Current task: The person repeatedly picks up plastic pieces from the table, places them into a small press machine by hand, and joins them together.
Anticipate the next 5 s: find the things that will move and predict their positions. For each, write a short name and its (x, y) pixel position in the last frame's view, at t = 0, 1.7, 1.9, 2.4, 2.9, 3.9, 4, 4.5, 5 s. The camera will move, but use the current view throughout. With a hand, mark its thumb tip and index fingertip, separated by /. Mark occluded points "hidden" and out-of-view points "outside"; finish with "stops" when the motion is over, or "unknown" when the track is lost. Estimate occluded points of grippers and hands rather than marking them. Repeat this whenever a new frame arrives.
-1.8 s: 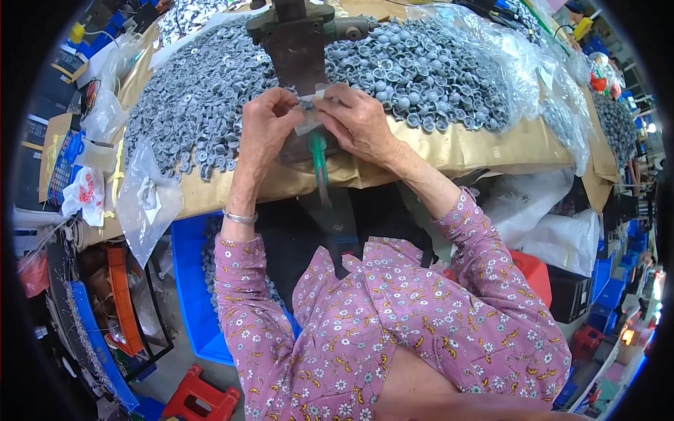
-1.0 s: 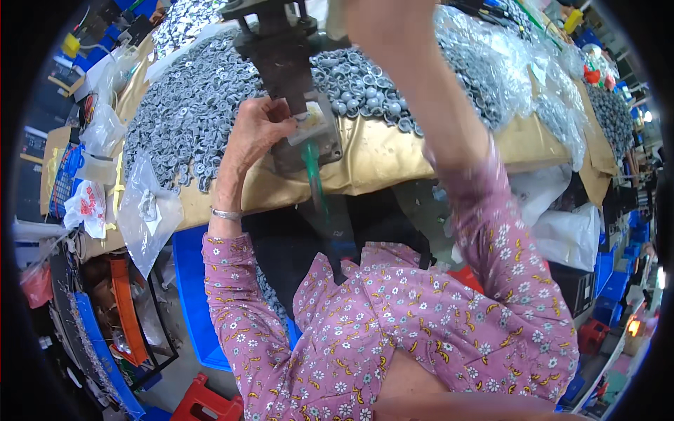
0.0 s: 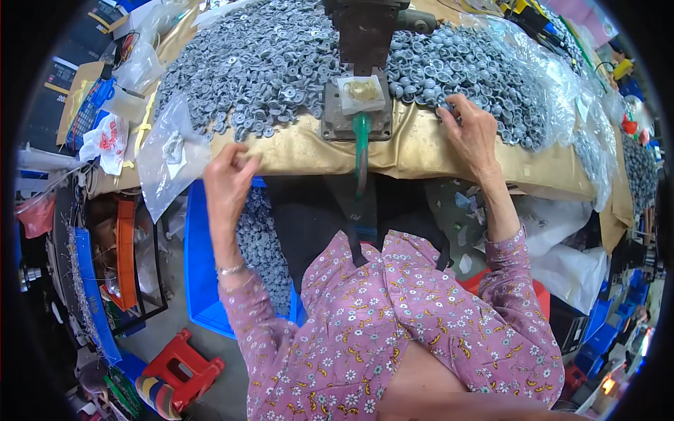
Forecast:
grey plastic cap: (450, 108) (422, 105) (407, 92) hidden hidden (357, 89) stops
grey plastic disc: hidden (279, 134) (276, 128) (278, 132) (272, 137) hidden hidden hidden (340, 88)
left hand: (261, 157)/(250, 161) (280, 137)/(269, 137) (277, 135)/(275, 131) (283, 141)/(274, 142) (267, 142)/(263, 143) (304, 124)/(301, 137) (295, 138)/(286, 150) (281, 142)/(275, 144) (332, 91)/(329, 89)
right hand: (443, 110)/(449, 102) (431, 104)/(430, 97) (412, 93)/(410, 89) (362, 88)/(363, 80) (353, 100)/(359, 98) (368, 102)/(368, 90) stops

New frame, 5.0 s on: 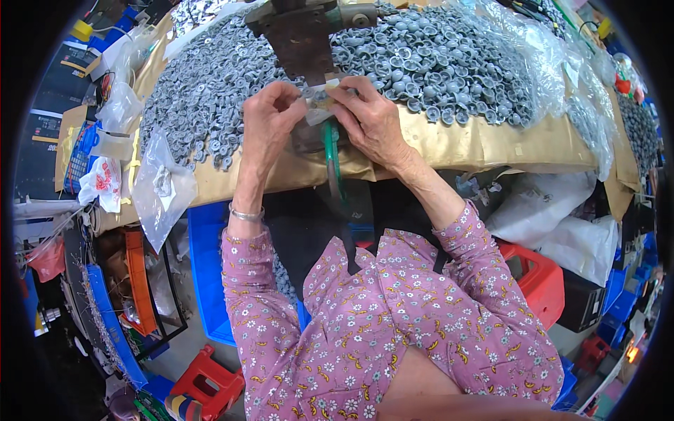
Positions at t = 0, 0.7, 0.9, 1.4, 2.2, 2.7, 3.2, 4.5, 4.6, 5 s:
press lever with red knob: hidden hidden hidden (306, 1) hidden hidden hidden hidden hidden outside
grey plastic cap: (320, 97) (323, 97) (319, 96) (317, 101) (248, 213) hidden hidden hidden hidden hidden
grey plastic disc: (306, 97) (319, 96) (317, 95) (315, 100) (248, 213) hidden hidden hidden hidden hidden
grey plastic cap: hidden hidden hidden hidden hidden (368, 73) (326, 92) (319, 97) (320, 95) (323, 101)
grey plastic disc: hidden hidden hidden hidden hidden (230, 160) (267, 151) (316, 96) (318, 94) (322, 99)
left hand: (299, 102)/(297, 100) (311, 100)/(307, 98) (309, 100)/(305, 98) (305, 104)/(303, 101) (238, 219)/(232, 219) (234, 165)/(230, 171) (263, 146)/(262, 154) (309, 100)/(306, 98) (311, 98)/(306, 94) (314, 103)/(307, 106)
right hand: (335, 108)/(332, 94) (334, 110)/(333, 96) (357, 63)/(359, 48) unknown

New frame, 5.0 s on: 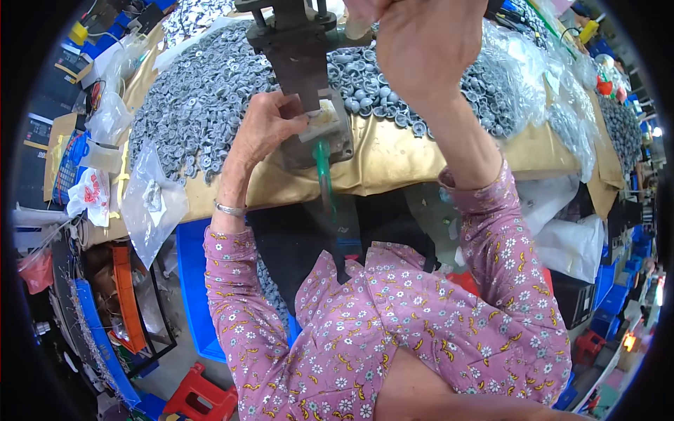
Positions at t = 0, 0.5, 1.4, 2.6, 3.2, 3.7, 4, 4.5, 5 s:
press lever with red knob: (358, 23) hidden hidden hidden (343, 6) (351, 4) (344, 6) (334, 9) (334, 9)
grey plastic cap: hidden hidden (331, 104) (312, 112) (314, 107) (314, 109) hidden hidden hidden
grey plastic disc: hidden hidden (252, 169) (306, 111) (311, 107) (312, 109) hidden hidden hidden
grey plastic cap: hidden hidden hidden hidden hidden hidden hidden (378, 69) (313, 107)
left hand: (304, 119)/(297, 122) (244, 170)/(239, 169) (254, 175)/(247, 174) (302, 115)/(299, 113) (304, 113)/(301, 111) (306, 117)/(304, 114) (238, 171)/(236, 170) (247, 152)/(237, 162) (246, 164)/(241, 177)

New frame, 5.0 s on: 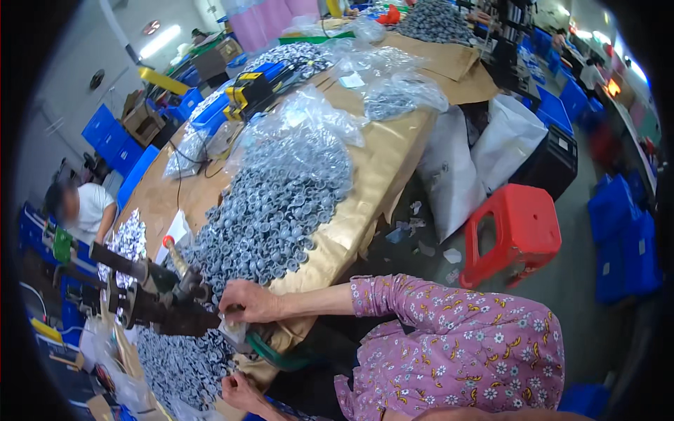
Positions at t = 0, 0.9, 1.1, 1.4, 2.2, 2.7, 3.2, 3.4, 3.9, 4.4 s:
press lever with red knob: (176, 256) (176, 256) (176, 256) (176, 256) (176, 256) (176, 256) (166, 265) (163, 338) hidden hidden
blue bin of grey plastic parts: (279, 410) (279, 410) (279, 410) (279, 410) (279, 410) (279, 410) (279, 410) (279, 410) outside outside
grey plastic disc: hidden hidden (226, 372) (243, 369) (231, 343) (227, 320) (228, 322) (234, 319) hidden hidden
left hand: (236, 373)/(240, 382) (229, 372)/(234, 384) (229, 366)/(236, 380) (244, 369)/(242, 374) (234, 346)/(229, 347) (228, 327)/(227, 329) (227, 328)/(225, 329) (232, 325)/(230, 327) (235, 362)/(230, 362) outside
right hand: (231, 321)/(227, 313) (229, 325)/(228, 322) (230, 324)/(229, 320) (232, 319)/(231, 317) (236, 313)/(230, 312) (233, 313)/(226, 310) (88, 194)/(98, 224) (120, 269)/(134, 294) (214, 232)/(209, 220) (295, 283)/(287, 278)

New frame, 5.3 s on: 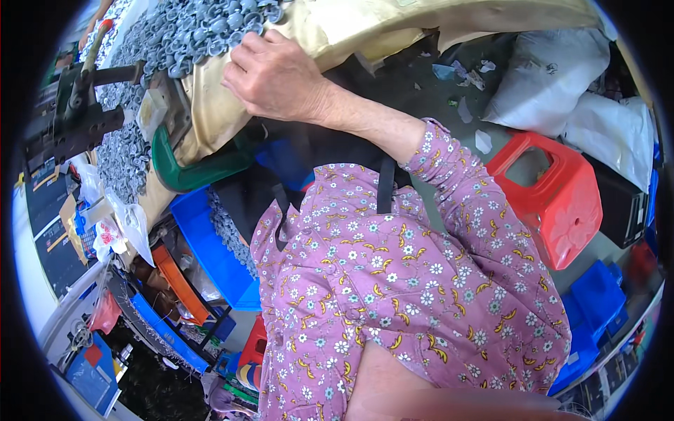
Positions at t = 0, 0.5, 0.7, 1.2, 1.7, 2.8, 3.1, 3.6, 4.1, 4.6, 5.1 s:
blue bin of grey plastic parts: (223, 244) (223, 243) (226, 239) (240, 239) (232, 248) stops
left hand: (255, 208)/(261, 213) (252, 212)/(258, 218) (251, 212)/(258, 218) (268, 200)/(278, 207) (271, 199)/(259, 202) (310, 236)/(285, 231) (306, 246)/(290, 236) (149, 151)/(117, 159) (162, 104)/(129, 108) (151, 174)/(139, 182) (144, 191)/(142, 190)
right hand: (232, 85)/(247, 77) (230, 87)/(238, 76) (235, 72)/(241, 54) (287, 35)/(282, 32) (323, 6)/(313, 4) (335, 16)/(319, 12) (314, 27)/(299, 24) (312, 33)/(300, 29) (323, 37)/(306, 30) (327, 38)/(310, 32) (274, 7)/(268, 0)

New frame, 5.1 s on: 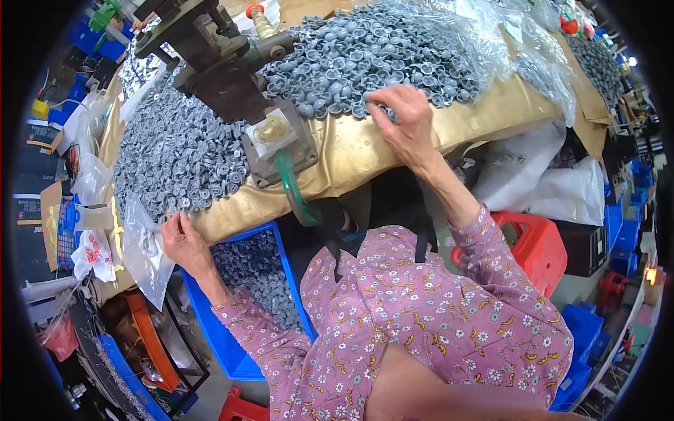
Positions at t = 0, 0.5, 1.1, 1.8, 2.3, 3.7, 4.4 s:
grey plastic disc: hidden (238, 194) (235, 200) (236, 193) hidden (258, 131) (265, 126)
grey plastic cap: hidden hidden (336, 99) (336, 108) (341, 131) (267, 129) (270, 125)
left hand: (183, 214)/(178, 212) (236, 192)/(236, 191) (242, 205)/(234, 203) (242, 203)/(235, 200) (230, 200)/(225, 209) (255, 138)/(255, 134) (260, 132)/(256, 134)
right hand: (374, 106)/(373, 99) (349, 99)/(341, 97) (347, 99)/(344, 99) (348, 108)/(341, 105) (344, 133)/(345, 133) (276, 131)/(276, 124) (278, 126)/(272, 117)

